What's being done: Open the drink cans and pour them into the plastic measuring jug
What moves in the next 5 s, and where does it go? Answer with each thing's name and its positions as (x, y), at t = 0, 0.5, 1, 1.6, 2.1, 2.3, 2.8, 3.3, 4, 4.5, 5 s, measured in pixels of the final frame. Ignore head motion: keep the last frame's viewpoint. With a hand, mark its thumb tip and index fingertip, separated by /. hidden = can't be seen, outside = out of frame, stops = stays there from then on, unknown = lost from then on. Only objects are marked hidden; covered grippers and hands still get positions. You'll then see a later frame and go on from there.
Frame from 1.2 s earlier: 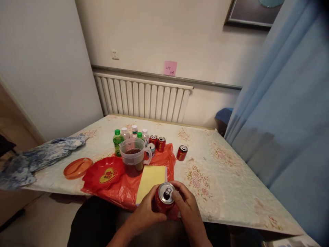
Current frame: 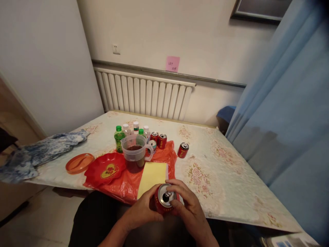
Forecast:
red drink can: (164, 198) (164, 199) (165, 200) (165, 201) (162, 195) (159, 194) (146, 189) (138, 188) (136, 187) (130, 188) (132, 191)
clear plastic measuring jug: (135, 152) (135, 152) (135, 152) (135, 152) (135, 152) (135, 152) (135, 152) (133, 153) (132, 152) (130, 152) (138, 145)
left hand: (164, 221)/(169, 187) (163, 222)/(169, 187) (164, 223)/(168, 189) (161, 220)/(167, 188) (162, 213)/(163, 185) (158, 213)/(161, 185) (145, 204)/(148, 179) (138, 201)/(140, 178) (138, 200)/(139, 178) (133, 202)/(133, 178) (131, 206)/(133, 181)
right hand: (172, 200)/(165, 192) (171, 199)/(165, 190) (172, 193)/(165, 191) (171, 191)/(166, 194) (168, 189)/(167, 189) (165, 186)/(165, 188) (156, 159)/(156, 158) (148, 146)/(146, 154) (147, 144)/(148, 153) (144, 144)/(146, 151) (155, 132)/(159, 141)

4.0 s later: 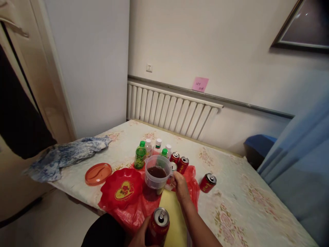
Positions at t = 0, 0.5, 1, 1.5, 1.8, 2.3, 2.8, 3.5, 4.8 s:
red drink can: (158, 227) (152, 228) (153, 232) (161, 234) (164, 234) (165, 234) (166, 234) stops
clear plastic measuring jug: (157, 176) (154, 176) (169, 174) (204, 217) (216, 241) outside outside outside outside
left hand: outside/(161, 212) outside/(155, 212) outside/(155, 216) outside/(161, 220) outside/(162, 218) outside/(162, 218) stops
right hand: (175, 170)/(175, 182) (172, 170)/(173, 179) (193, 163)/(197, 175) (230, 195)/(238, 211) (244, 212)/(257, 234) (240, 219)/(258, 246) (235, 220)/(257, 246) (232, 221)/(253, 246) (227, 221)/(251, 244)

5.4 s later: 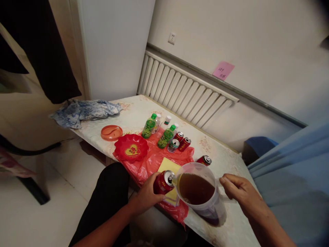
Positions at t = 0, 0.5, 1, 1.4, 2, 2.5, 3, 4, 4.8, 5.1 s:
red drink can: (164, 183) (163, 182) (163, 183) (163, 183) (163, 182) (163, 182) (156, 180) (153, 181) (162, 178) (174, 183)
clear plastic measuring jug: (200, 193) (199, 192) (198, 192) (198, 192) (197, 192) (195, 191) (189, 174) (162, 143) stops
left hand: (164, 196)/(164, 174) (163, 196)/(162, 174) (162, 196)/(162, 174) (162, 197)/(161, 174) (161, 197)/(160, 174) (161, 196)/(160, 173) (156, 195)/(156, 172) (154, 196)/(153, 172) (163, 191)/(161, 170) (177, 196)/(173, 175)
right hand: (218, 179)/(232, 193) (216, 179)/(231, 193) (216, 178)/(230, 192) (215, 177)/(228, 191) (214, 177)/(228, 191) (213, 178)/(223, 194) (211, 165)/(216, 178) (178, 143)/(178, 150) (177, 172)/(179, 164) (174, 195)/(177, 174)

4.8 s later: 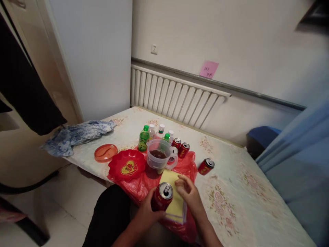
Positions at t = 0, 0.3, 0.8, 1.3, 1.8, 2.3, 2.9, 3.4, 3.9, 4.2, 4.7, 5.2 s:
red drink can: (162, 196) (177, 201) (200, 203) (227, 191) (224, 176) (220, 171) stops
left hand: (165, 213)/(161, 187) (180, 216)/(174, 191) (194, 216)/(190, 189) (182, 189)/(181, 182) (179, 188)/(182, 181) stops
right hand: (177, 187)/(178, 177) (177, 215)/(178, 188) (199, 212)/(200, 192) (224, 191)/(228, 184) (220, 175)/(226, 170) (216, 172)/(222, 166) (214, 176)/(218, 170) (213, 175)/(218, 172) stops

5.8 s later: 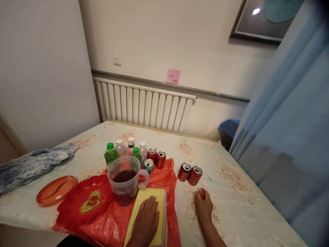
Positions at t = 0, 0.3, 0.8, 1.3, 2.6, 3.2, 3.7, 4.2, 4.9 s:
clear plastic measuring jug: (124, 180) (124, 180) (124, 180) (124, 180) (124, 180) (124, 180) (124, 180) (123, 180) (118, 178)
green drink can: (149, 166) (149, 166) (149, 167) (151, 169) (160, 211) (105, 210) (98, 176) (104, 175) (105, 175)
left hand: (155, 212)/(158, 204) (155, 212)/(158, 204) (154, 214)/(159, 205) (155, 214)/(159, 205) (150, 242)/(153, 201) (102, 222)/(94, 203) (99, 178)/(89, 173) (103, 179)/(96, 170) (103, 179)/(96, 171)
right hand: (197, 192)/(200, 188) (182, 188)/(183, 183) (147, 170)/(151, 163) (147, 170)/(151, 165) (160, 225)/(162, 200) (147, 212)/(151, 195) (149, 184)/(152, 179) (142, 170)/(140, 184) (137, 168)/(140, 179)

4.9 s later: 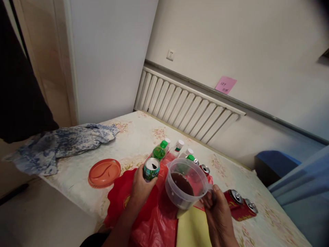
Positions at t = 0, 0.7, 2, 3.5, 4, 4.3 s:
clear plastic measuring jug: (185, 187) (209, 202) (212, 210) stops
green drink can: (151, 169) (171, 182) (176, 187) stops
left hand: (155, 176)/(147, 164) (170, 192)/(167, 173) (172, 197)/(173, 178) stops
right hand: (212, 184)/(214, 200) (242, 191)/(242, 205) (234, 189)/(245, 211) (228, 188)/(242, 206) stops

